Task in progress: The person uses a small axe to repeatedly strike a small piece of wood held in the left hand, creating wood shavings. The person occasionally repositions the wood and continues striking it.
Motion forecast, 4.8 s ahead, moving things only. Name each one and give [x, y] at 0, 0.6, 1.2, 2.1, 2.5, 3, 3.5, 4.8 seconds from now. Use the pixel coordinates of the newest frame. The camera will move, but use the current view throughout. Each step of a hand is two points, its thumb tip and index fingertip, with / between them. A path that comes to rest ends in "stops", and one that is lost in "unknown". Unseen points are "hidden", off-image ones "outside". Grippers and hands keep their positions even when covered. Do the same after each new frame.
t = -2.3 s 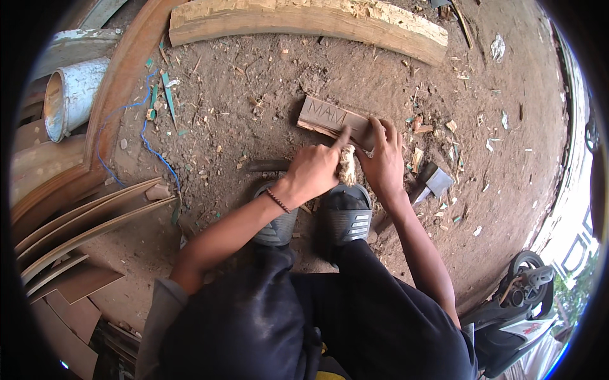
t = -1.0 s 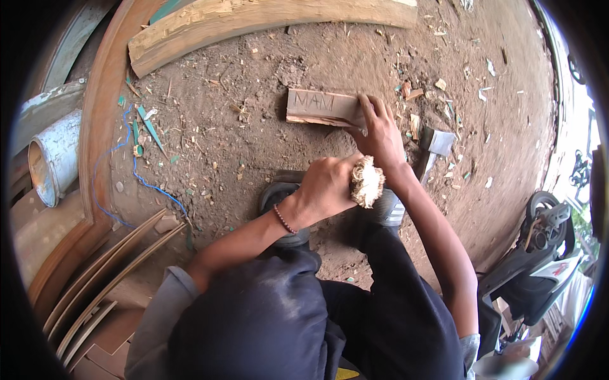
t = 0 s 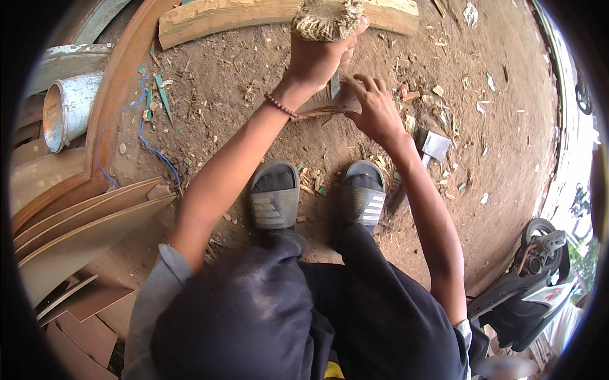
small wood block with carved letters: [326, 101] [308, 103] stops
chisel with frayed wooden handle: [330, 46] [315, 68] [354, 95] [386, 107] [379, 107] [379, 107] [380, 101] [376, 89]
small axe with wooden handle: [424, 162] [422, 166] [420, 165] [434, 170] [431, 175] [432, 177] [441, 175] [462, 157]
left hand: [353, 22]/[339, 40] [335, 40]/[320, 72] [386, 100]/[379, 72] [418, 121]/[411, 103] [412, 119]/[399, 102] [414, 119]/[399, 98] [414, 113]/[398, 85] [406, 96]/[395, 76]
right hand: [351, 111]/[349, 77] [412, 165]/[426, 161] [406, 173]/[417, 171] [429, 156]/[432, 165] [426, 162]/[430, 170] [428, 164]/[429, 171] [429, 176]/[431, 180] [431, 173]/[428, 182]

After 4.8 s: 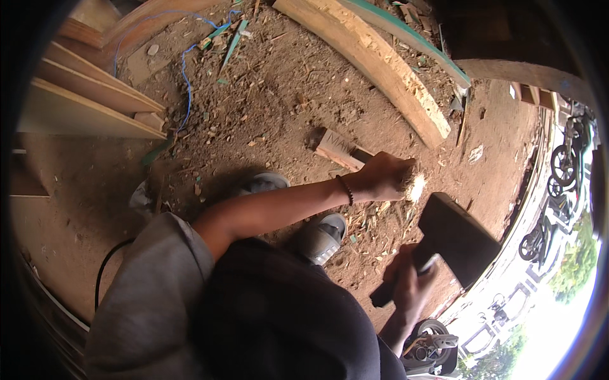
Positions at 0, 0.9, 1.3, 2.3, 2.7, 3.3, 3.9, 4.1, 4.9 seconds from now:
chisel with frayed wooden handle: [391, 174] [391, 177] [391, 155] [400, 182] [396, 180] [395, 178] [395, 177] [395, 177] [394, 172]
small axe with wooden handle: [434, 251] [467, 295] [416, 256] [377, 262] [373, 261] [372, 262] [463, 276] [501, 315] [464, 249]
left hand: [407, 191]/[410, 175] [403, 191]/[408, 175] [407, 155]/[407, 150] [412, 197]/[417, 184] [406, 195]/[414, 179] [410, 194]/[413, 181] [406, 191]/[413, 179] [405, 192]/[414, 178] [412, 188]/[414, 176]
right hand: [406, 251]/[401, 255] [421, 252]/[421, 260] [396, 253]/[395, 258] [363, 264]/[365, 272] [359, 264]/[363, 270] [358, 265]/[363, 271] [437, 274]/[436, 275] [425, 277]/[431, 270] [437, 259]/[438, 258]

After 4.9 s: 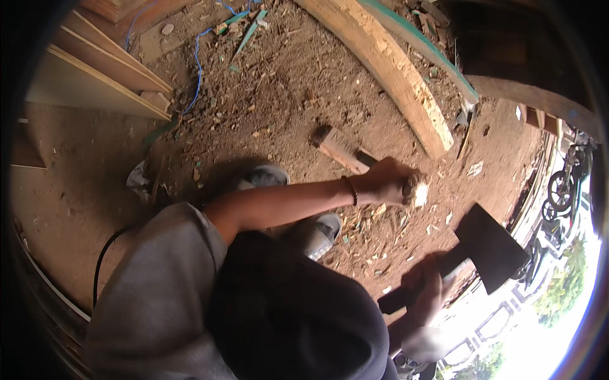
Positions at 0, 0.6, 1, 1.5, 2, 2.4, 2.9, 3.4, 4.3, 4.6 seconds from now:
chisel with frayed wooden handle: [394, 178] [395, 176] [394, 175] [378, 91] [369, 127] [407, 130] hidden hidden [381, 153] [376, 153]
small axe with wooden handle: [456, 260] [488, 298] [441, 262] [354, 258] [343, 259] stops
left hand: [410, 195]/[413, 184] [413, 192]/[414, 183] [414, 192]/[414, 180] [404, 89]/[390, 90] [400, 125]/[386, 126] [440, 137]/[427, 136] [431, 152]/[426, 143] [432, 153]/[431, 144] [438, 162]/[431, 153] [437, 158]/[430, 150]
right hand: [429, 268]/[429, 266] [457, 280]/[454, 281] [413, 252]/[412, 254] [344, 255]/[341, 259] [332, 256]/[332, 261] stops

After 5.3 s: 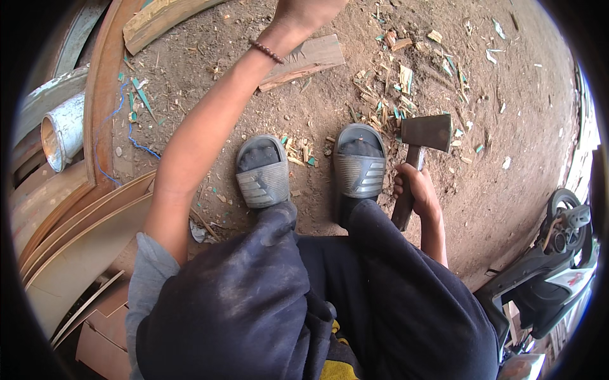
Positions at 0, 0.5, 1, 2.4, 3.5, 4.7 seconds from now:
chisel with frayed wooden handle: [299, 42] [298, 43] [297, 43] hidden hidden [247, 8]
small axe with wooden handle: [415, 160] [414, 160] [415, 160] [468, 70] [458, 104] [394, 145]
right hand: [398, 166]/[399, 171] [398, 166]/[399, 172] [399, 166]/[400, 171] [441, 21]/[436, 48] [441, 41]/[439, 62] [384, 146]/[384, 151]

